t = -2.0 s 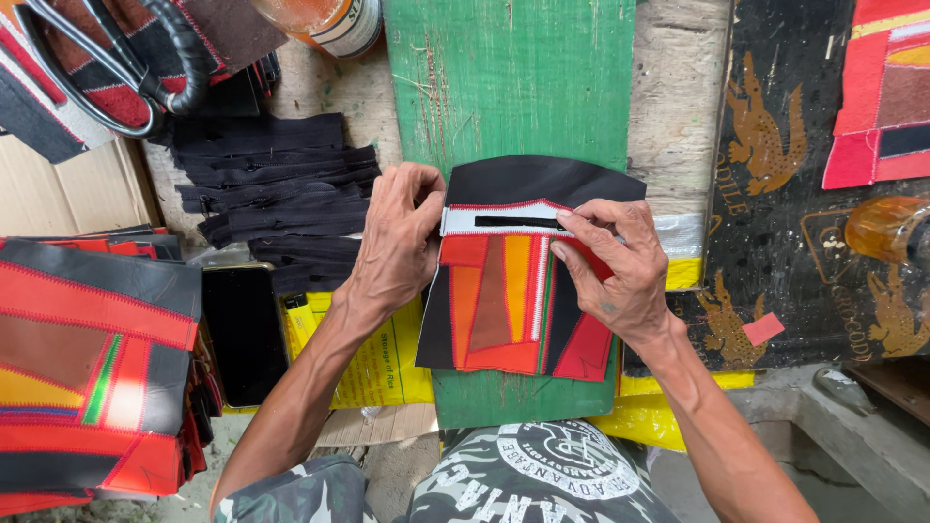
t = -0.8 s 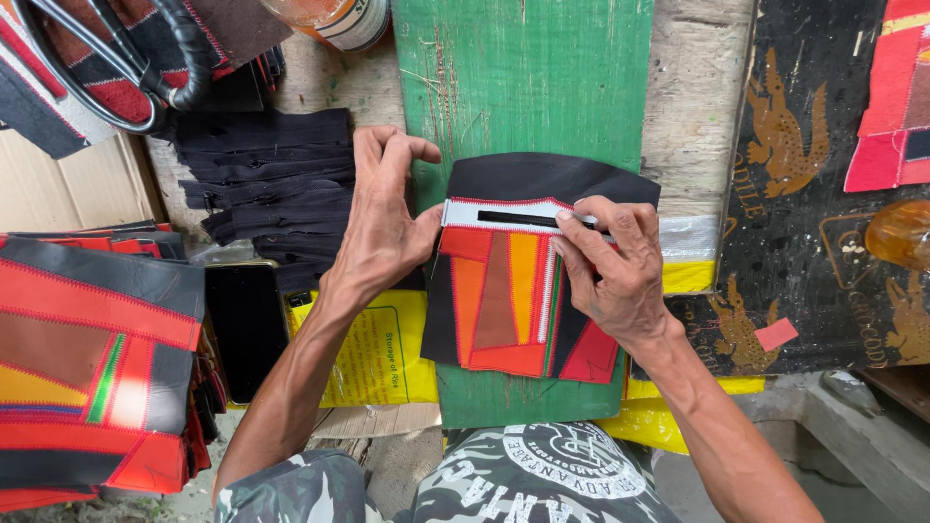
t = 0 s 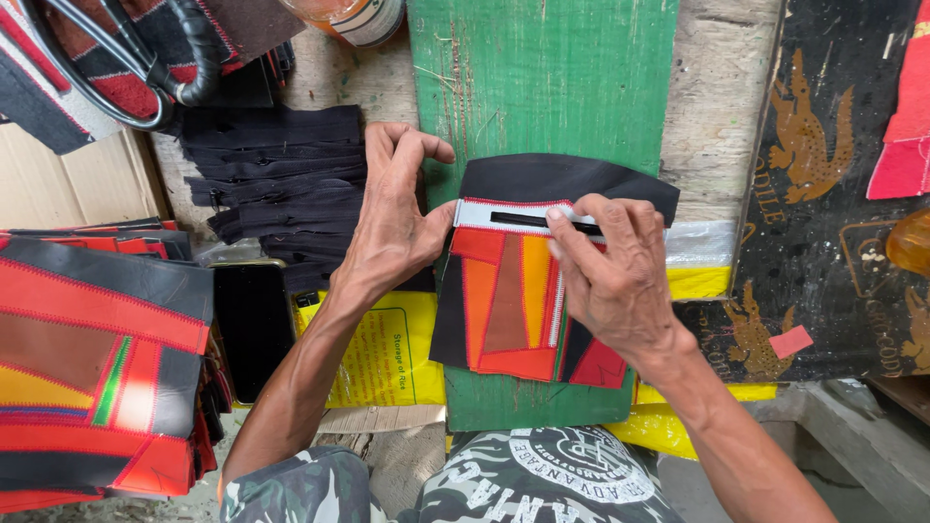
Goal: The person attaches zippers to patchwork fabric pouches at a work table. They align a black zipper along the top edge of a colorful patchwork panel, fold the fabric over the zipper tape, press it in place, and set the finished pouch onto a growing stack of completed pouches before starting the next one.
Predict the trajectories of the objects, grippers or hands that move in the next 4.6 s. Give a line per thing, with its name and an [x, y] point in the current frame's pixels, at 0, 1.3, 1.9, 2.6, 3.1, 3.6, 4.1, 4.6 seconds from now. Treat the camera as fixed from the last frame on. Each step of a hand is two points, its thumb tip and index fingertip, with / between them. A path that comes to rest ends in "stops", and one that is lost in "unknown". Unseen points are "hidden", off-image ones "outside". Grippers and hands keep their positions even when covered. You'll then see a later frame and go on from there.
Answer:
black zipper: [541, 221] [556, 224] [550, 223] [543, 220] [540, 220] [510, 211] [528, 213] [581, 222]
left hand: [465, 208]/[443, 155] [470, 217]/[443, 149] [467, 215]/[447, 146] [465, 213]/[447, 205] [466, 209]/[444, 184] [471, 220]/[485, 200] [502, 227]/[520, 205] [547, 224]/[567, 207]
right hand: [560, 244]/[550, 214] [509, 229]/[502, 206] [499, 228]/[492, 205] [495, 227]/[486, 204] [494, 225]/[485, 204] [529, 218]/[521, 204] [540, 220]/[530, 203] [582, 224]/[585, 208]

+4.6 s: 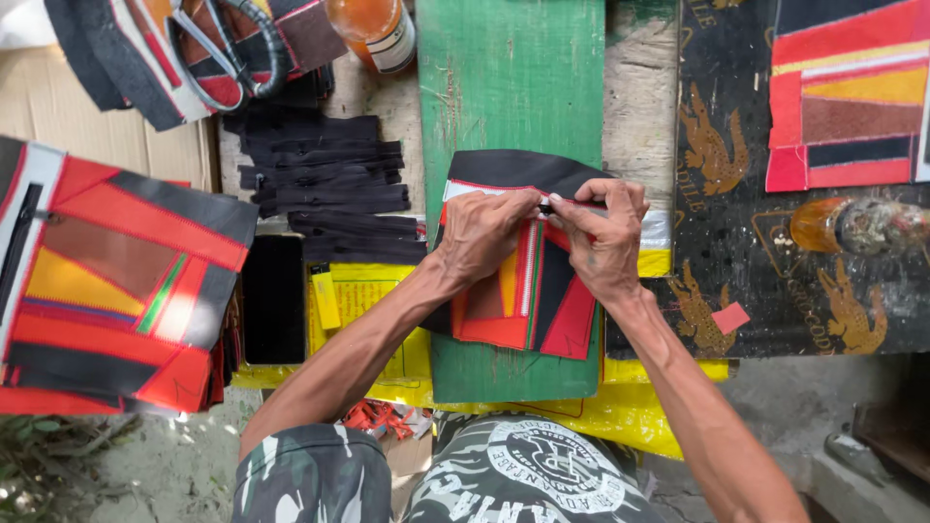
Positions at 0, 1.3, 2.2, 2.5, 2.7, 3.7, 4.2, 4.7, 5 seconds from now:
patchwork panel with zipper slot: [523, 259] [505, 253] [524, 170] [531, 152] stops
black zipper: [545, 209] [505, 203] [521, 210] [519, 213] [537, 215] [516, 214] [548, 221] [534, 216] [520, 213]
left hand: [520, 217]/[534, 199] [441, 184]/[417, 147] [428, 220]/[428, 203] [470, 237]/[473, 214] [528, 225]/[532, 191] [436, 212]/[449, 186] [554, 202]/[536, 192] [512, 194]/[511, 178] [494, 183]/[477, 171]
right hand: [545, 208]/[545, 192] [567, 191]/[590, 158] [623, 219]/[613, 206] [585, 239]/[582, 225] [559, 223]/[558, 206] [589, 225]/[592, 204] [559, 204]/[604, 187] [577, 199]/[597, 185] [568, 206]/[600, 187]

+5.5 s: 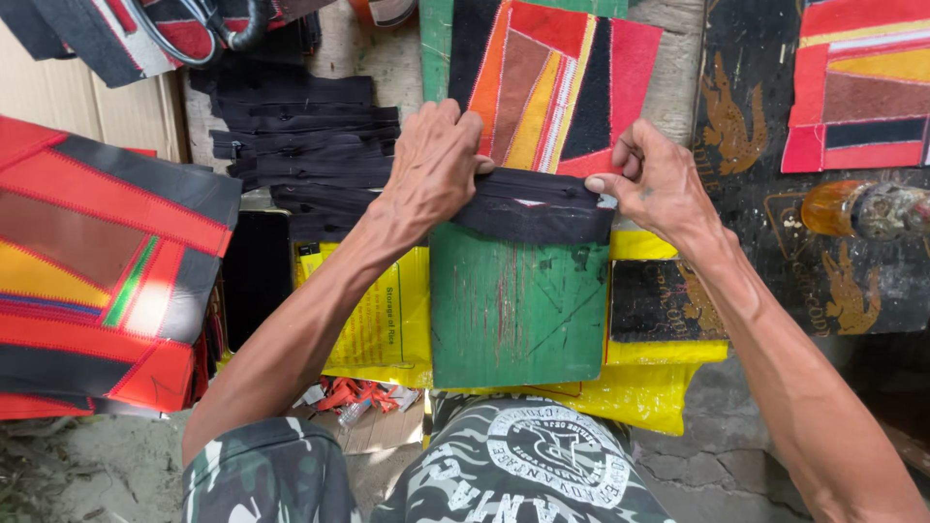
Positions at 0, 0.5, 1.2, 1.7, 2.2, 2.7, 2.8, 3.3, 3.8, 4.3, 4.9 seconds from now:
black zipper: [532, 189] [530, 190] [536, 192] [528, 186] [528, 185] [527, 187] [527, 186] [506, 184] [545, 191] [524, 187] [519, 193]
left hand: [490, 162]/[465, 145] [507, 170]/[476, 145] [475, 196]/[497, 170] [535, 267]/[511, 241] [491, 262]/[472, 227] [452, 189]/[459, 171] [449, 190]/[462, 170] [453, 175]/[454, 156] [439, 129]/[440, 101] [506, 96]/outside [530, 61]/outside
right hand: [583, 181]/[619, 161] [582, 182]/[618, 163] [625, 202]/[625, 194] [585, 239]/[580, 230] [591, 237]/[593, 226] [596, 197]/[601, 192] [596, 201]/[599, 193] [532, 194]/[532, 184] [447, 181]/[448, 176] [550, 180]/[546, 160] [591, 177]/[594, 158]

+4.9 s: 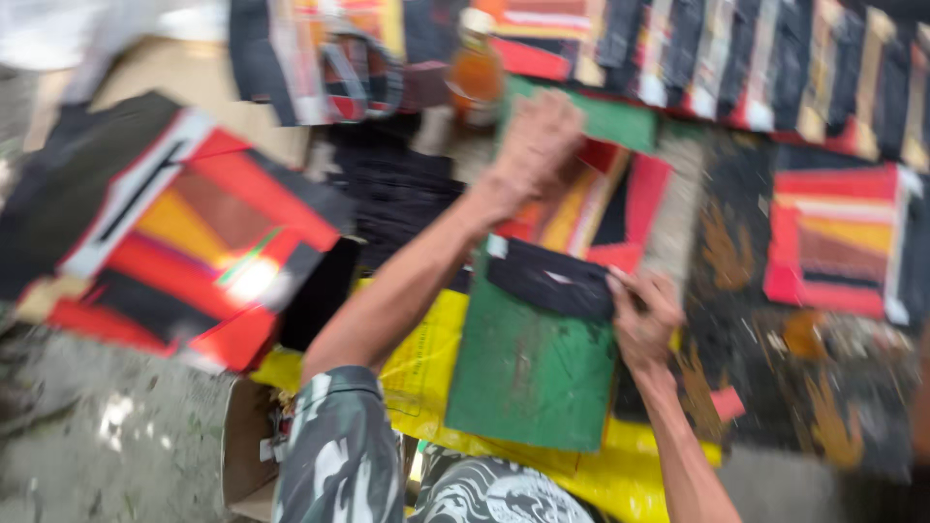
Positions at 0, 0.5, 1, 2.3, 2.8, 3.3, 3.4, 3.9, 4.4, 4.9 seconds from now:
patchwork panel with zipper slot: [574, 218] [95, 173] [172, 225] [189, 258] stops
black zipper: [552, 267] [341, 247] [27, 216] hidden hidden hidden hidden hidden hidden hidden
patchwork panel with zipper slot: [846, 238] [846, 238] [846, 238] [846, 238] [855, 237] [860, 231] [860, 230] [891, 229] [753, 204] [600, 161]
black zipper: [915, 250] [915, 250] [915, 250] [915, 250] outside outside outside outside [841, 123] [733, 132]
left hand: [576, 175]/[616, 84] [91, 323]/[87, 334] outside unknown
right hand: [611, 267]/[615, 253] [589, 276]/[595, 252] [295, 219]/[355, 184] [488, 308]/[479, 287] outside [902, 237]/outside [902, 237]/outside outside [878, 210]/[905, 184] [739, 189]/[755, 179]

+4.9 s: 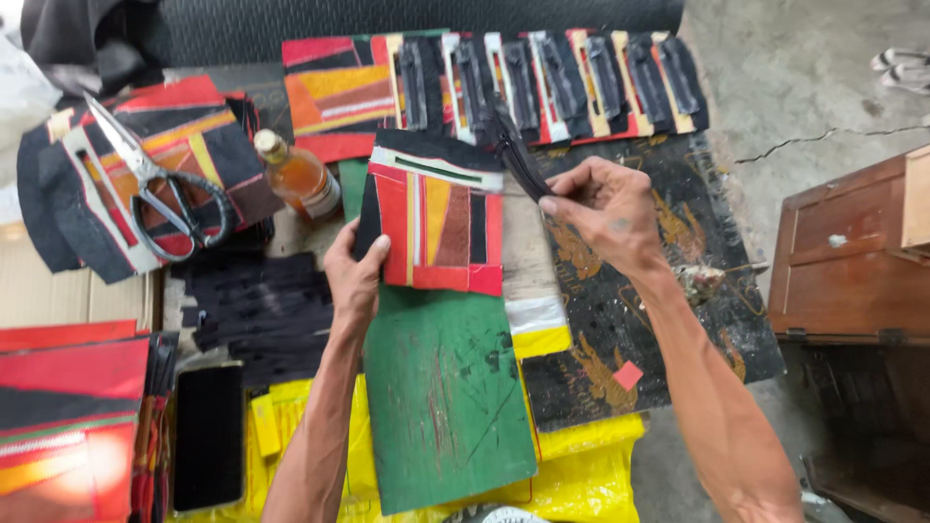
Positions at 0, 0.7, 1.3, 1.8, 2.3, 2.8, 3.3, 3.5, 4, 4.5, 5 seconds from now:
patchwork panel with zipper slot: [433, 215] [416, 230] [416, 230] [416, 230] [416, 230] [416, 230] [416, 230] [416, 230] [416, 230] [416, 230] [438, 247]
black zipper: [520, 160] [467, 309] [460, 315] [450, 327] [451, 322] [437, 326] stops
left hand: [387, 228]/[365, 198] [453, 315]/[465, 310] [453, 324]/[439, 308] [432, 327]/[426, 317] [442, 317]/[432, 311] [426, 314]/[416, 302] [423, 324]/[417, 318] [423, 322]/[417, 314] [419, 309]/[418, 297] [447, 273]/[440, 240] [392, 278]/[372, 222]
right hand: [546, 202]/[555, 190] [500, 299]/[487, 283] [478, 313]/[478, 304] [469, 327]/[477, 305] [473, 316]/[467, 306] [454, 323]/[452, 313] [453, 328]/[448, 316] [453, 327]/[449, 312] [463, 311]/[466, 303] [495, 246]/[517, 211] [494, 345]/[517, 311]

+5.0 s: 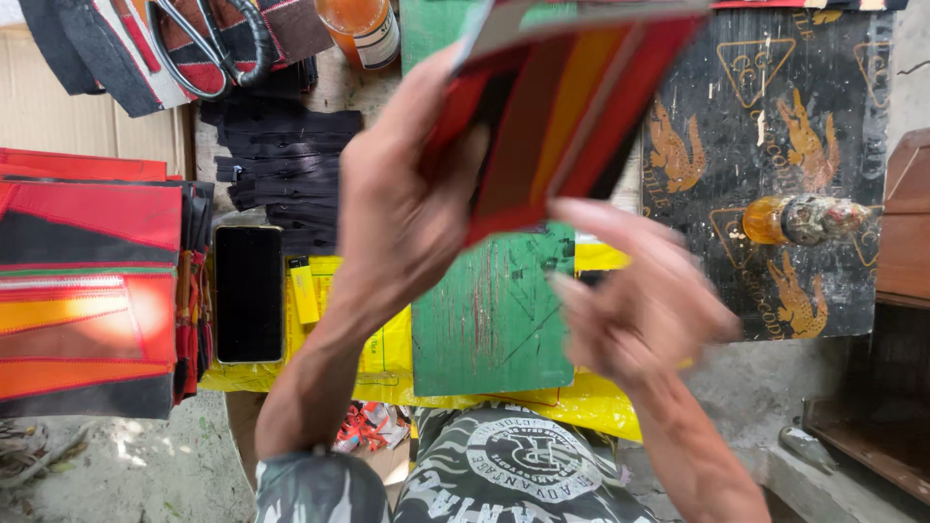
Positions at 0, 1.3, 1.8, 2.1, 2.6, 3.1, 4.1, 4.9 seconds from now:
patchwork panel with zipper slot: [545, 113] [487, 276] [486, 263] stops
left hand: [480, 148]/[466, 61] [444, 264]/[440, 241] [445, 245]/[441, 219] stops
right hand: [578, 252]/[629, 216] [559, 232]/[571, 213] [554, 218]/[570, 192] [553, 219]/[569, 194] [553, 219]/[568, 194] [551, 216]/[568, 191] [537, 230]/[539, 218] [535, 231]/[536, 213]

